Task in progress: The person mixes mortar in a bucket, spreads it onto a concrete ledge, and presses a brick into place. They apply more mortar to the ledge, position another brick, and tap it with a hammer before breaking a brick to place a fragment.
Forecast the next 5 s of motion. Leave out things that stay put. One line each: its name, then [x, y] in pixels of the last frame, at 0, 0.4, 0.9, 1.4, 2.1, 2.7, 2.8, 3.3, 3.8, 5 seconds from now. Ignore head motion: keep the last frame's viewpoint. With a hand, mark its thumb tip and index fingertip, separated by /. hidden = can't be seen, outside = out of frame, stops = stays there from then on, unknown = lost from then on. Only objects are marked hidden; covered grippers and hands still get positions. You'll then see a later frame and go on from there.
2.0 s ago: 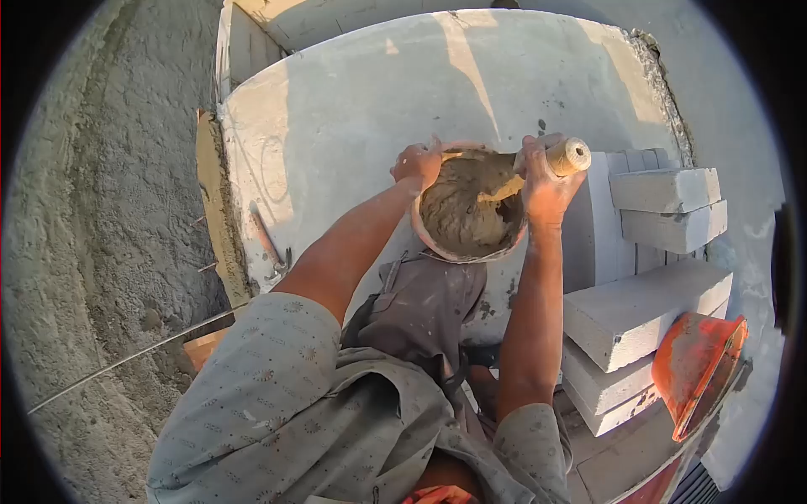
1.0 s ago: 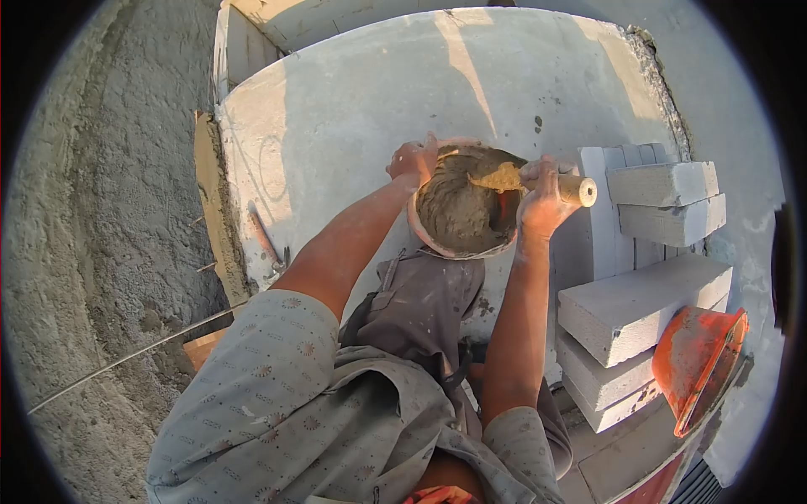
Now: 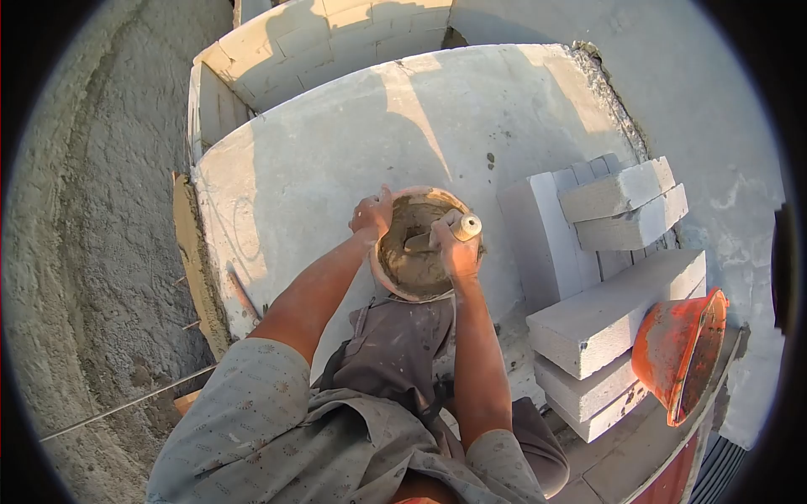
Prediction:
wooden-handled trowel: [435, 238] [436, 242] [456, 234] [426, 242] [458, 216] [462, 239] [467, 224] [433, 246] [449, 252] [447, 241]
right hand: [437, 220]/[443, 225] [445, 217]/[449, 227] [457, 202]/[462, 211] [423, 227]/[432, 230] [461, 199]/[464, 213] [468, 204]/[472, 217] [483, 201]/[483, 218] [444, 226]/[448, 238] [450, 223]/[457, 235] [447, 194]/[452, 210]

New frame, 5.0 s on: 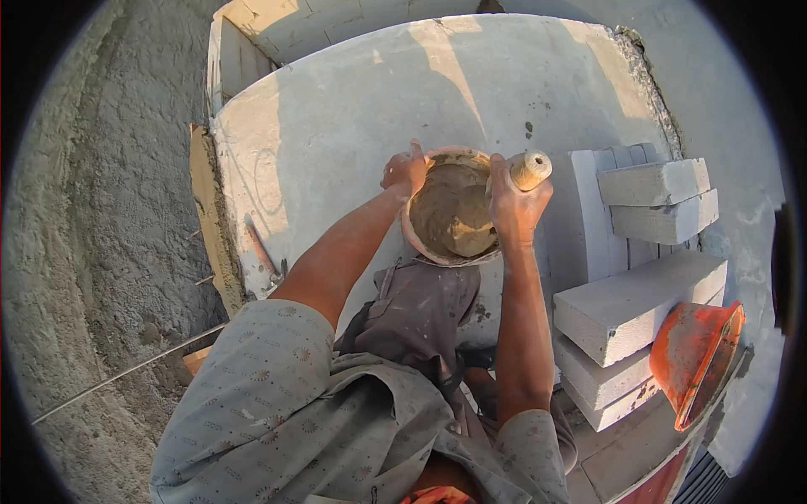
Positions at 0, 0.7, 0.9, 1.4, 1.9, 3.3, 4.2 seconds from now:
wooden-handled trowel: [492, 208] [489, 207] [518, 199] [520, 232] [484, 288] [530, 420] [511, 394]
left hand: [417, 141]/[417, 159] [415, 138]/[417, 159] [416, 145]/[418, 165] [416, 141]/[414, 159] [415, 141]/[408, 158] [418, 136]/[407, 156] [699, 373]/[692, 351]
right hand: [496, 158]/[500, 176] [495, 187]/[498, 199] [531, 163]/[534, 185] [552, 221]/[544, 234] [477, 344]/[492, 322] [512, 450]/[515, 441] [488, 412]/[489, 407]

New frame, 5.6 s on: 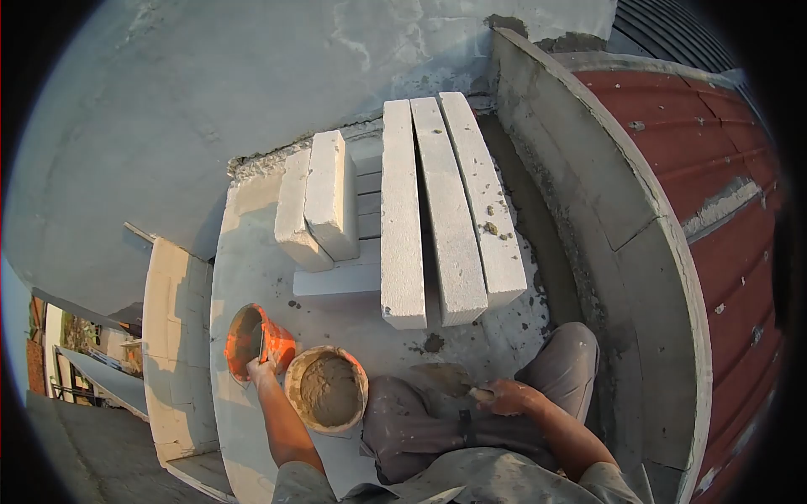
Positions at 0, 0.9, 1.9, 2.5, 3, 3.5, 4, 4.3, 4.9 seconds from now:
wooden-handled trowel: [459, 384] [470, 386] [461, 380] [457, 390] [463, 385] [440, 377] [440, 371] [429, 370] [396, 375]
left hand: [254, 355]/[265, 348] [412, 410]/[391, 388] [410, 410]/[398, 391] [410, 399]/[404, 395] [410, 413]/[397, 393] [394, 409]/[386, 401] [397, 414]/[388, 397] [402, 420]/[391, 404] [352, 417]/[358, 413]
right hand: [479, 408]/[484, 398] [485, 406]/[495, 404] [478, 402]/[480, 389] [474, 414]/[470, 404] [477, 414]/[474, 401] [457, 409]/[453, 395] [458, 404]/[458, 385] [468, 404]/[465, 381] [437, 395]/[429, 376]

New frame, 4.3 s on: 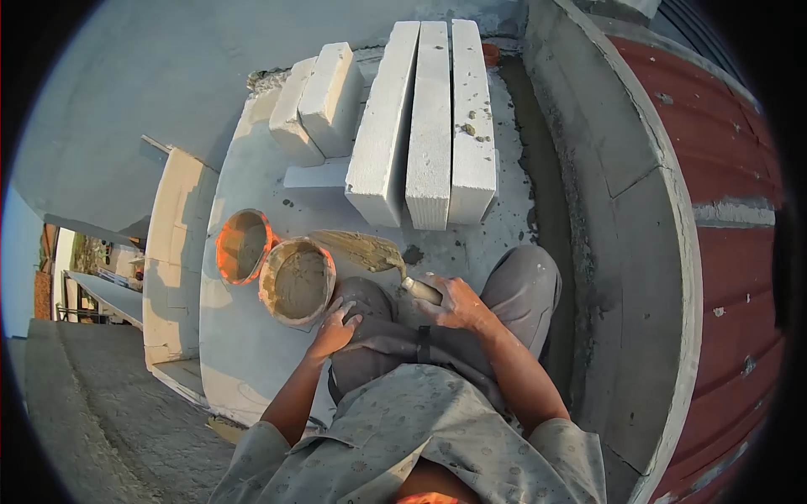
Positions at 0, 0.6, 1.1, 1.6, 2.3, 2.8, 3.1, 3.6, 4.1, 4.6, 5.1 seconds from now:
wooden-handled trowel: [385, 260] [353, 261] [298, 279] [299, 284] [397, 75] [490, 11] [480, 31] [510, 40] [495, 26] [508, 72] [529, 182]
left hand: [359, 319]/[352, 303] [314, 310]/[322, 309] [294, 322]/[310, 325] [299, 326]/[313, 331] [377, 209]/[374, 199] [433, 153]/[411, 132] [432, 152]/[412, 130] [432, 152]/[413, 129] [431, 151]/[411, 131] [430, 153]/[409, 131] [421, 150]/[410, 131]
right hand: [418, 305]/[421, 282] [387, 288]/[384, 267] [309, 285]/[318, 280] [323, 291]/[330, 299] [446, 109]/[430, 117] [494, 46]/[497, 34] [484, 66]/[490, 47] [523, 76]/[524, 57] [536, 44]/[521, 31] [559, 107]/[543, 84] [575, 235]/[565, 202]

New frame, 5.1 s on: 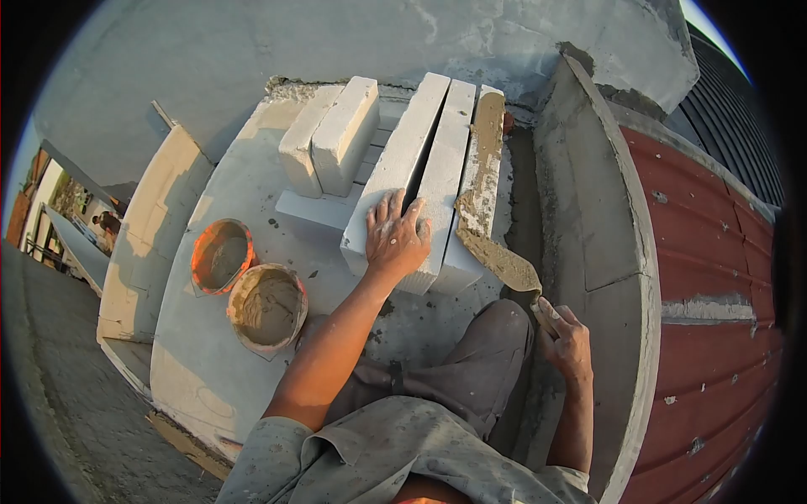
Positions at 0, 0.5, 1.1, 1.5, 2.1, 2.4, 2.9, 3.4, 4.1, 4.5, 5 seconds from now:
wooden-handled trowel: [517, 275] [537, 143] [529, 110] [526, 142] [526, 122] [519, 103] [522, 183] [515, 260] [502, 270] [525, 191] [500, 214]
right hand: [546, 330]/[545, 300] [541, 179]/[539, 173] [544, 133]/[542, 128] [558, 166]/[549, 164] [535, 164]/[538, 145] [539, 132]/[533, 117] [563, 228]/[553, 203] [538, 323]/[539, 294] [542, 305]/[540, 277] [545, 238]/[550, 213] [515, 263]/[523, 237]

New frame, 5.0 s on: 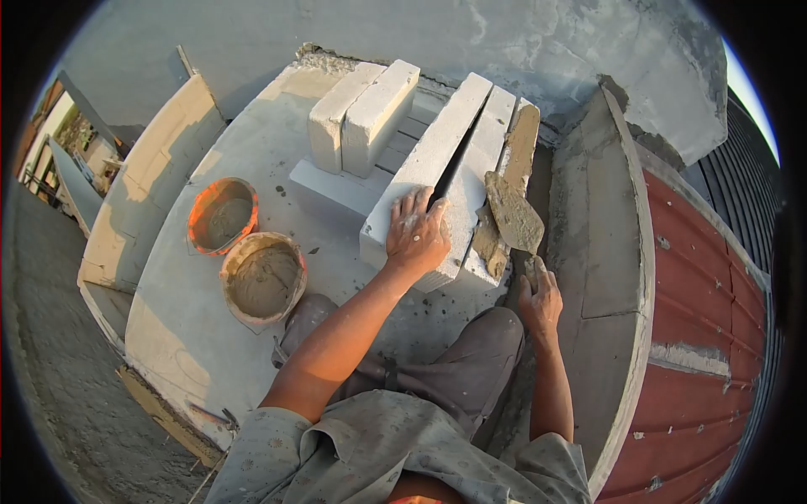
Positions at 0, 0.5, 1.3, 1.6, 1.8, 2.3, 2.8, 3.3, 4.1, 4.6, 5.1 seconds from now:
wooden-handled trowel: [522, 229] [525, 220] [287, 276] [270, 285] [285, 287] [385, 341] [509, 302] [495, 311] [561, 292] [524, 314] [557, 227]
left hand: [440, 221]/[441, 201] [441, 219]/[442, 200] [228, 302]/[217, 299] [237, 314]/[227, 308] [239, 317]/[228, 310] [242, 314]/[232, 307] [242, 313]/[231, 305] [242, 313]/[231, 305] [240, 312]/[222, 305] [244, 274]/[238, 259] [387, 237]/[381, 211]
right hand: [527, 280]/[539, 256] [524, 266]/[535, 246] [319, 298]/[323, 283] [283, 286]/[287, 283] [305, 301]/[316, 302] [419, 363]/[428, 347] [549, 304]/[558, 304] [529, 315]/[544, 315] [603, 295]/[611, 299] [567, 307]/[579, 306] [617, 234]/[615, 218]

